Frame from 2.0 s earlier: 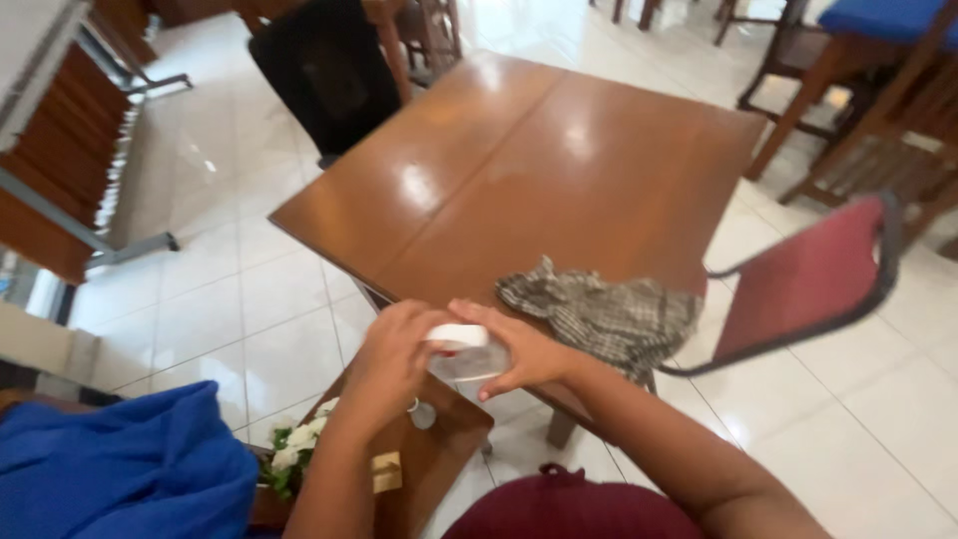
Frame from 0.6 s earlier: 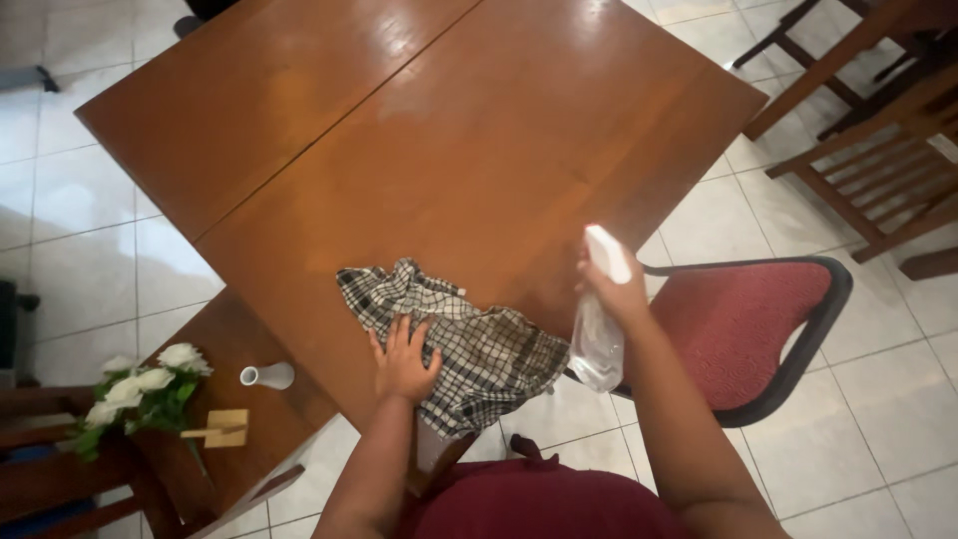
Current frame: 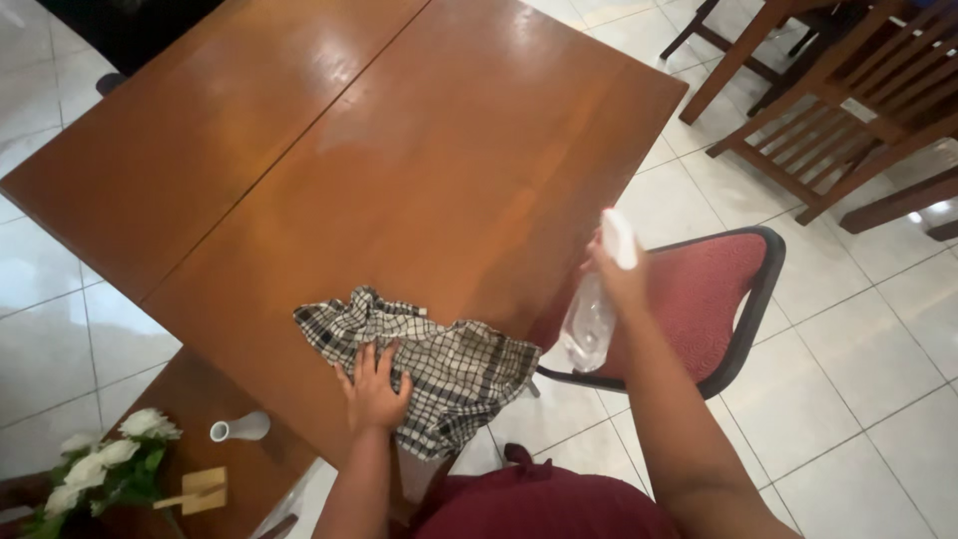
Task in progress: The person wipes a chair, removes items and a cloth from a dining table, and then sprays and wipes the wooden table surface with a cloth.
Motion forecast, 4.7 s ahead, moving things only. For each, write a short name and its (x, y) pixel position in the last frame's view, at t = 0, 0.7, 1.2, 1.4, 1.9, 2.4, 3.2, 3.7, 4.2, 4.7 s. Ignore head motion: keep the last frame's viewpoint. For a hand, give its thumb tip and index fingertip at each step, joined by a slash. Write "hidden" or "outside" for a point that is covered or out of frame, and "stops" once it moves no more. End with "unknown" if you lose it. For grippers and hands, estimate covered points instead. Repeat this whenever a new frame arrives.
clear spray bottle with white trigger head: (596, 299) (551, 354) (469, 397) (383, 443) (251, 479) (246, 467) (229, 483) stops
checkered cloth: (422, 367) (422, 367) (422, 367) (422, 367) (422, 367) (422, 367) (415, 396) (476, 350) (393, 457) (277, 527)
left hand: (405, 374)/(392, 341) (407, 377)/(394, 348) (388, 396)/(376, 367) (329, 454)/(314, 427) outside outside (346, 345)/(348, 321) (340, 324)/(345, 322) (156, 340)/(155, 337) (65, 335)/(62, 316)
right hand: (589, 246)/(595, 221) (521, 319)/(519, 285) (426, 381)/(416, 337) (332, 452)/(313, 405) (221, 502)/(208, 496) (243, 469)/(210, 442) (414, 347)/(410, 328) (650, 289)/(632, 269) (752, 425)/(757, 433) (592, 398)/(597, 398)

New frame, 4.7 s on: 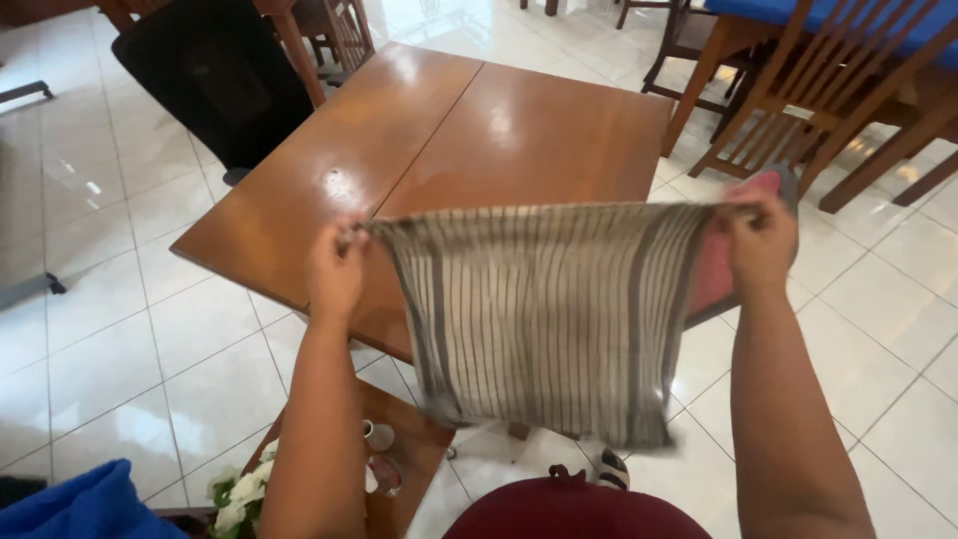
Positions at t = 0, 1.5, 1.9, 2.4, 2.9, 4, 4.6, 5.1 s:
checkered cloth: (542, 317) (522, 314) (557, 302) (500, 317) (533, 309) (541, 314) (590, 278) (593, 273)
left hand: (364, 230)/(361, 218) (467, 346)/(449, 321) (492, 361)/(477, 331) (462, 360)/(439, 335) (513, 365)/(502, 340) (503, 314)/(485, 296) (523, 300)/(498, 284) (524, 299)/(499, 282)
right hand: (718, 205)/(721, 203) (604, 305)/(610, 312) (634, 253)/(634, 251) (494, 348)/(486, 324) (579, 295)/(578, 283) (538, 343)/(527, 308) (571, 303)/(572, 277) (574, 296)/(553, 273)

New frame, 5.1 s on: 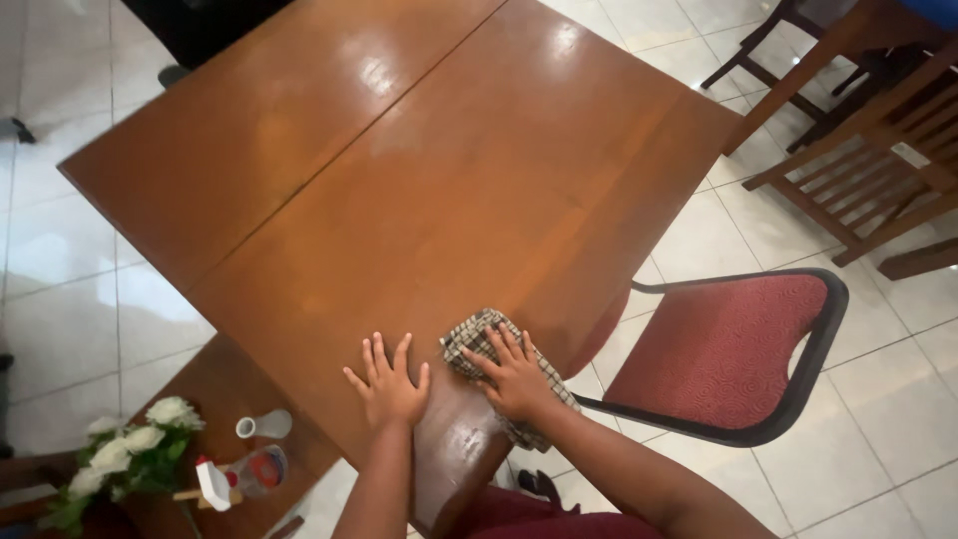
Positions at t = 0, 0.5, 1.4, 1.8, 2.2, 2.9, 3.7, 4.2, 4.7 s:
checkered cloth: (506, 374) (537, 324) (556, 270) (481, 347) (595, 231) (620, 220) (556, 269) (616, 218) (641, 220)
left hand: (425, 365)/(404, 333) (420, 363)/(400, 332) (418, 368)/(399, 333) (411, 371)/(395, 341) (445, 307)/(428, 282) (487, 244)/(468, 220) (490, 249)/(473, 222) (488, 258)/(473, 232) (487, 258)/(470, 232)
right hand: (480, 385)/(464, 350) (518, 323)/(508, 289) (557, 269)/(537, 242) (472, 347)/(451, 338) (594, 226)/(584, 206) (622, 207)/(612, 208) (555, 255)/(531, 242) (597, 210)/(590, 196) (636, 205)/(631, 197)

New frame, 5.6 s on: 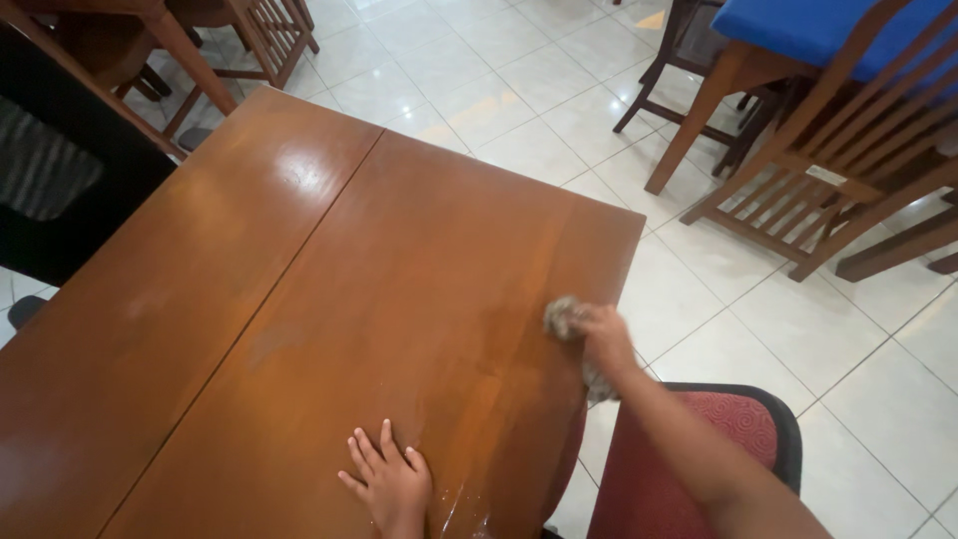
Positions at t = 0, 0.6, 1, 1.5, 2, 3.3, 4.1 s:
checkered cloth: (584, 343) (571, 267) (484, 388) (522, 402) (582, 304) (580, 299) (529, 336)
right hand: (586, 334)/(564, 322) (561, 258)/(551, 232) (476, 390)/(438, 377) (530, 384)/(502, 377) (577, 299)/(572, 270) (584, 287)/(571, 272) (532, 317)/(521, 316)

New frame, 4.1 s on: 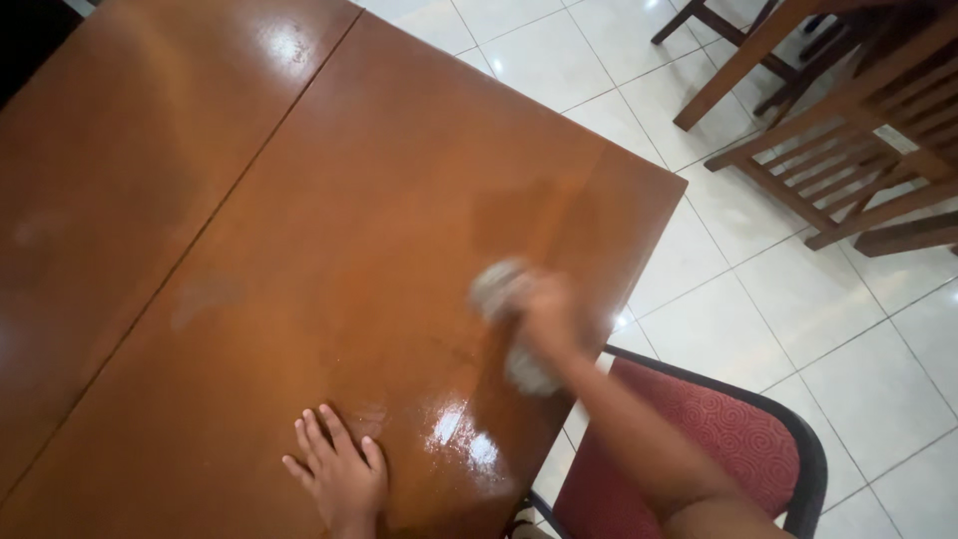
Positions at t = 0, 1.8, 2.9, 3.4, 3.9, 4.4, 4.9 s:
checkered cloth: (516, 322) outside outside (430, 429) outside (192, 497) (348, 319)
left hand: (364, 438)/(320, 408) outside outside outside outside outside outside
right hand: (524, 300)/(511, 296) outside outside (422, 412)/(433, 386) outside (173, 493)/(178, 475) (334, 301)/(339, 290)

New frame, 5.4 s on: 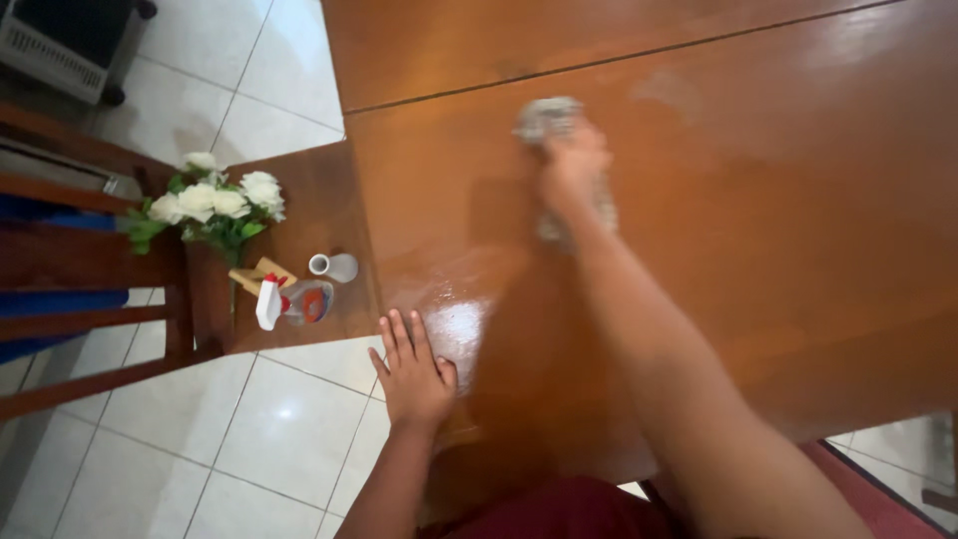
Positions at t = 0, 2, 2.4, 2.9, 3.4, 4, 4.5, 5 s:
checkered cloth: (563, 165) (635, 480) (465, 519) (687, 438) (489, 476) (430, 292) (653, 233) (560, 213)
left hand: (438, 360)/(410, 313) (392, 453)/(377, 411) (426, 451)/(415, 410) (426, 442)/(415, 400) (405, 430)/(385, 390) (422, 373)/(396, 332) (446, 318)/(410, 280) (455, 320)/(420, 279)
right hand: (553, 157)/(542, 126) (627, 474)/(616, 455) (441, 519)/(445, 508) (676, 438)/(679, 409) (466, 491)/(437, 480) (413, 276)/(381, 254) (663, 217)/(657, 186) (554, 190)/(548, 162)

